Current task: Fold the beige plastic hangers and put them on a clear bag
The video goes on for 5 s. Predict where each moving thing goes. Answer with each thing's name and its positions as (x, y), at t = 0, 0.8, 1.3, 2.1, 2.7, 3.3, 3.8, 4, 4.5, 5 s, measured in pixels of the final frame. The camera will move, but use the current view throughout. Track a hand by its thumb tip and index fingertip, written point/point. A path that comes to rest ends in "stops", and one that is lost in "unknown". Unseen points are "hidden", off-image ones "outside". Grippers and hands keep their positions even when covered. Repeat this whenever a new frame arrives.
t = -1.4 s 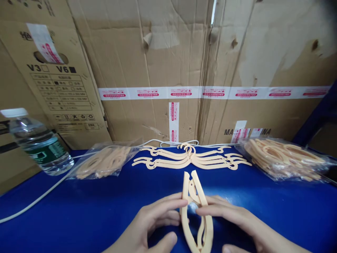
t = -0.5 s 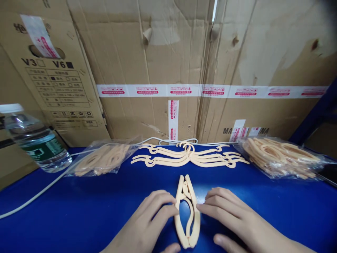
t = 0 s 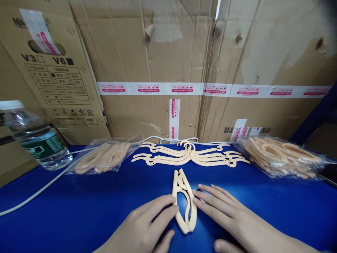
beige folding plastic hanger: (190, 159) (190, 159) (190, 159) (190, 159) (190, 159) (191, 159) (194, 160) (198, 152) (203, 150) (191, 167)
left hand: (165, 228)/(180, 211) (163, 227)/(177, 202) (163, 222)/(178, 199) (163, 221)/(175, 203) (160, 211)/(171, 199) (157, 209)/(169, 200) (155, 206)/(166, 196) (156, 197)/(162, 186) (151, 181)/(142, 160) (160, 188)/(164, 176)
right hand: (212, 247)/(189, 202) outside/(194, 197) outside/(193, 200) outside/(194, 200) (218, 212)/(204, 180) (225, 175)/(216, 165) (225, 173)/(224, 177) (229, 171)/(229, 172) (237, 176)/(231, 168) (231, 191)/(218, 179)

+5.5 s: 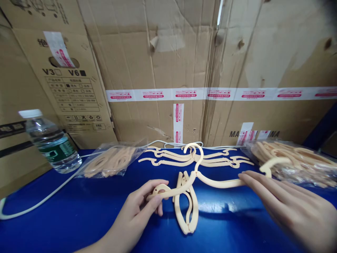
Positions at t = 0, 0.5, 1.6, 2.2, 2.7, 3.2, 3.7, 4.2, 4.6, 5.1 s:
beige folding plastic hanger: (186, 203) (186, 203) (186, 203) (186, 203) (186, 203) (186, 203) (186, 200) (180, 198) stops
beige folding plastic hanger: (195, 174) (194, 170) (194, 222) (202, 219) (202, 215) (205, 224) (213, 204) (204, 200) stops
left hand: (164, 191)/(169, 185) (163, 190)/(168, 183) (171, 201)/(162, 184) (181, 232)/(191, 208) (183, 247)/(191, 198) outside/(195, 208) (186, 246)/(197, 240) (184, 251)/(192, 233) (181, 247)/(188, 224) (179, 247)/(188, 223)
right hand: (267, 199)/(244, 177) (244, 187)/(236, 171) (228, 239)/(209, 219) (230, 245)/(210, 212) outside/(211, 211) outside/(213, 222) (227, 233)/(210, 193) (224, 230)/(203, 201) (224, 238)/(203, 210) (223, 245)/(201, 213)

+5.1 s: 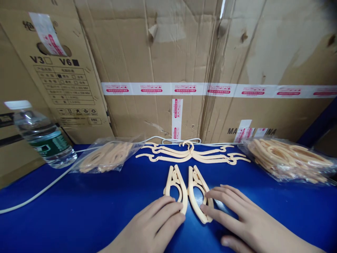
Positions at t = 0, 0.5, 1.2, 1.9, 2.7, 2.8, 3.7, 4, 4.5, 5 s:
beige folding plastic hanger: (191, 157) (191, 157) (191, 157) (191, 157) (191, 157) (191, 157) (197, 161) (197, 155) (204, 146) (190, 168)
left hand: (175, 240)/(184, 217) (177, 246)/(185, 218) (172, 237)/(182, 215) (161, 214)/(167, 214) (163, 207)/(167, 210) (161, 200)/(164, 202) (161, 201)/(162, 203) (159, 200)/(163, 197) (151, 181)/(145, 162) (162, 189)/(166, 172)
right hand: (218, 238)/(198, 208) (220, 243)/(198, 209) (219, 248)/(198, 206) (222, 248)/(199, 207) (221, 238)/(201, 196) (225, 220)/(206, 185) (231, 172)/(223, 171) (231, 171)/(231, 173) (237, 173)/(231, 167) (236, 190)/(221, 178)

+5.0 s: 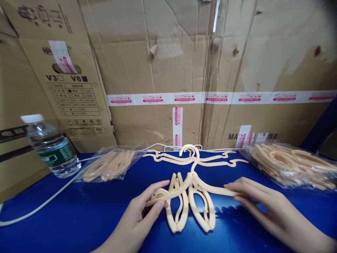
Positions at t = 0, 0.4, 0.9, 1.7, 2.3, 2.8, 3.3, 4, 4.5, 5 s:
beige folding plastic hanger: (192, 175) (191, 174) (191, 174) (200, 221) (201, 223) (205, 221) (207, 228) (210, 217) (209, 225) (205, 222)
left hand: (165, 197)/(169, 180) (164, 197)/(168, 184) (165, 195)/(168, 184) (167, 196)/(166, 188) (173, 216)/(173, 203) outside/(201, 224) (188, 252)/(205, 227) (188, 211)/(192, 201) (197, 228)/(201, 208) outside/(197, 211)
right hand: (239, 198)/(223, 185) (254, 200)/(229, 182) (256, 196)/(230, 183) (237, 189)/(229, 178) outside/(216, 216) outside/(216, 215) outside/(217, 227) outside/(217, 212) outside/(218, 221) outside/(219, 216)

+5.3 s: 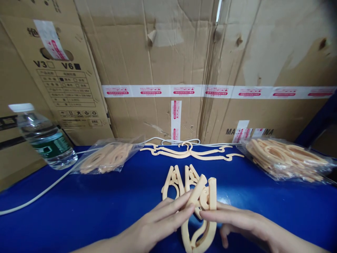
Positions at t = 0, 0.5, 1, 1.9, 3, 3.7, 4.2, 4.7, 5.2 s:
beige folding plastic hanger: (174, 191) (174, 191) (174, 191) (174, 191) (174, 191) (170, 189) (168, 188) stops
beige folding plastic hanger: (192, 183) (192, 183) (192, 183) (192, 183) (192, 183) (193, 191) (190, 188) stops
beige folding plastic hanger: (200, 216) (205, 206) (209, 210) (193, 225) (221, 195) (215, 192) stops
left hand: (180, 228)/(195, 201) (178, 242)/(194, 203) (180, 245)/(194, 201) (188, 232)/(189, 231) unknown
right hand: outside/(213, 213) (243, 245)/(213, 200) (246, 247)/(212, 197) outside/(196, 218) (224, 220)/(212, 176) (224, 215)/(203, 190) (222, 214)/(202, 187) (225, 201)/(210, 175) (224, 172)/(219, 156)

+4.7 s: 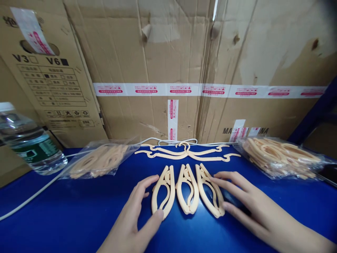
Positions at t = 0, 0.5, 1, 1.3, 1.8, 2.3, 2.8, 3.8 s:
beige folding plastic hanger: (187, 155) (187, 155) (188, 154) (187, 154) (190, 155) (202, 140) (187, 165) (186, 168)
left hand: (157, 206)/(158, 178) (153, 194)/(154, 184) (153, 201)/(158, 197) (155, 203)/(160, 198) (157, 203)/(160, 199) (148, 189)/(148, 177) (154, 191)/(148, 166) (156, 188)/(160, 180)
right hand: (224, 203)/(208, 176) (222, 172)/(217, 155) (222, 173)/(216, 157) (223, 175)/(217, 159) (224, 171)/(220, 170) (239, 165)/(238, 164) (232, 186)/(223, 178) unknown

